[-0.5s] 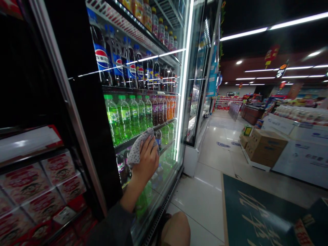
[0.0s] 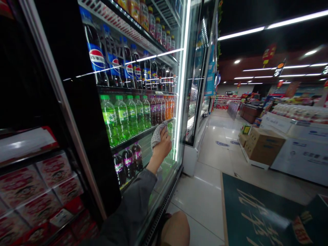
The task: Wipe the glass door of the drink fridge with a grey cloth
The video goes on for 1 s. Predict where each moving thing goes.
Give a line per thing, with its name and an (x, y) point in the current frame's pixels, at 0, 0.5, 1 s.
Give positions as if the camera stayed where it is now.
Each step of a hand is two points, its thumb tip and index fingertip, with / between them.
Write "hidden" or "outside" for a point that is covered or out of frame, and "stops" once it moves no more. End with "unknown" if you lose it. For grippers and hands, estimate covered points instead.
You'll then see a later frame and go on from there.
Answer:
grey dotted cloth: (159, 134) (170, 131) (175, 114)
left hand: (169, 140)/(170, 139) (179, 140)/(177, 138) (181, 123)/(181, 121)

